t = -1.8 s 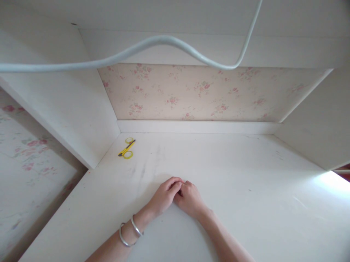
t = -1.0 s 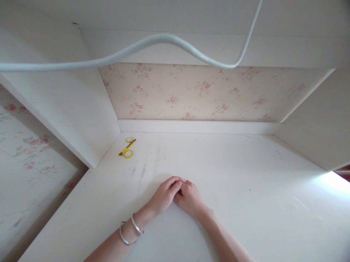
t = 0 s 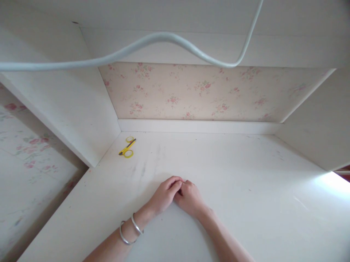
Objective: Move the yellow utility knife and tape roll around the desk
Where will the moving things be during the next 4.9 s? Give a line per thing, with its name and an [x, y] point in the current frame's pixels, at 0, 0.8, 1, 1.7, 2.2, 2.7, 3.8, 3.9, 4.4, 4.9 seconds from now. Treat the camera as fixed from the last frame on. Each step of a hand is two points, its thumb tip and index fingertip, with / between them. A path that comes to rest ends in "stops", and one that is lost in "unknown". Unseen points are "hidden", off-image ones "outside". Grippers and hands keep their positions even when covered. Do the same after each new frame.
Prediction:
yellow utility knife: [127, 147] [127, 147] [127, 147] [131, 143] [137, 148] hidden [178, 202] stops
yellowish tape roll: [130, 139] [130, 139] [130, 139] [131, 138] [134, 146] [171, 182] [171, 184] [171, 181] [189, 196] [188, 196]
yellowish tape roll: [128, 154] [128, 154] [128, 154] [129, 154] [137, 158] [183, 207] [189, 197] [189, 197] [189, 201] [188, 200]
left hand: [180, 182]/[185, 182] [180, 182]/[185, 182] [181, 183]/[186, 183] [129, 149]/[134, 140] [138, 157]/[140, 151] [173, 203]/[176, 186] [172, 188]/[175, 178] [173, 188]/[173, 176] [185, 206]/[187, 182] [177, 199]/[172, 209]
right hand: [177, 191]/[174, 192] [177, 191]/[174, 192] [177, 191]/[174, 193] [175, 181]/[173, 185] [176, 180]/[174, 184] [181, 176]/[177, 177] [192, 207]/[187, 195] [194, 203]/[189, 193] [196, 208]/[187, 187] [189, 206]/[187, 186]

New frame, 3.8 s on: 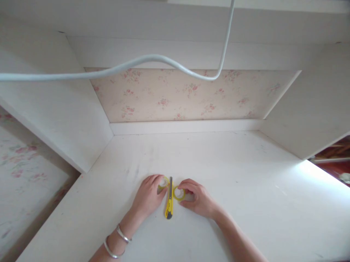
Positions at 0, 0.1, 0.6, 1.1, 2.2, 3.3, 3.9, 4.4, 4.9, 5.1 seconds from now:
yellow utility knife: [170, 199] [170, 199] [170, 199] [170, 200] [171, 199] [206, 194] [227, 185] [225, 187] stops
yellowish tape roll: [163, 182] [162, 179] [179, 192] [179, 192] [211, 179] [236, 182] stops
yellowish tape roll: [179, 193] [179, 192] [180, 197] [180, 196] [211, 183] [236, 185] stops
left hand: [165, 186]/[167, 177] [166, 186]/[165, 175] [177, 201]/[178, 180] [170, 196]/[165, 206] [176, 199]/[168, 209] [209, 195]/[199, 197] [236, 190]/[222, 193] [172, 184]/[168, 199] [167, 181]/[169, 196] [168, 181]/[170, 197]
right hand: [184, 202]/[179, 191] [185, 199]/[180, 189] [187, 203]/[179, 184] [181, 201]/[178, 183] [210, 185]/[213, 172] [264, 183]/[261, 181] [264, 182]/[257, 183] [195, 187]/[197, 201] [166, 179]/[169, 196] [166, 180]/[169, 197]

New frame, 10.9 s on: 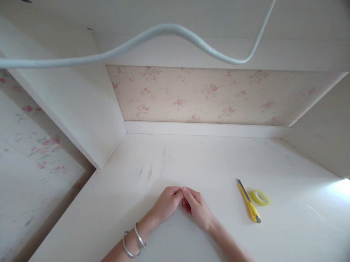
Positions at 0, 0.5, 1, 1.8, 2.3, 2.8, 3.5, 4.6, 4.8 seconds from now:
left hand: [187, 189]/[189, 207] [187, 188]/[190, 207] [188, 188]/[189, 207] [187, 188]/[190, 208] [188, 188]/[189, 208] [187, 188]/[190, 207] [187, 189]/[190, 207] [188, 188]/[187, 204] [189, 188]/[179, 201]
right hand: [183, 188]/[185, 205] [184, 187]/[185, 205] [184, 187]/[185, 205] [184, 187]/[185, 204] [184, 187]/[185, 204] [184, 187]/[185, 204] [184, 187]/[185, 204] [186, 185]/[190, 201] [200, 187]/[200, 194]

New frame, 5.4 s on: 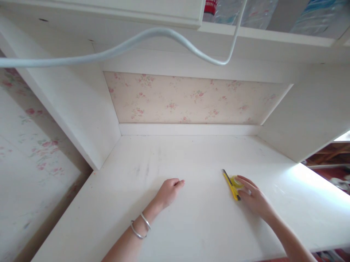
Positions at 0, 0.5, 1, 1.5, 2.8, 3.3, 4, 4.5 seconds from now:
yellow utility knife: [231, 186] [174, 177] [166, 165] [165, 160] [132, 152] [134, 149] [136, 144] hidden
yellowish tape roll: [237, 181] [179, 173] [172, 169] [165, 167] [135, 141] [136, 144] [134, 140] [134, 140]
yellowish tape roll: [237, 185] [206, 179] [173, 173] hidden [140, 151] [140, 151] [140, 151] hidden
left hand: [185, 181]/[177, 190] [181, 191]/[182, 182] [164, 179]/[167, 168] [169, 172]/[169, 165] [138, 142]/[135, 141] [135, 152]/[137, 143] [137, 150]/[138, 142] [142, 149]/[143, 142]
right hand: [240, 188]/[235, 178] [183, 181]/[178, 175] [182, 179]/[177, 171] [182, 179]/[177, 172] [181, 172]/[177, 173] stops

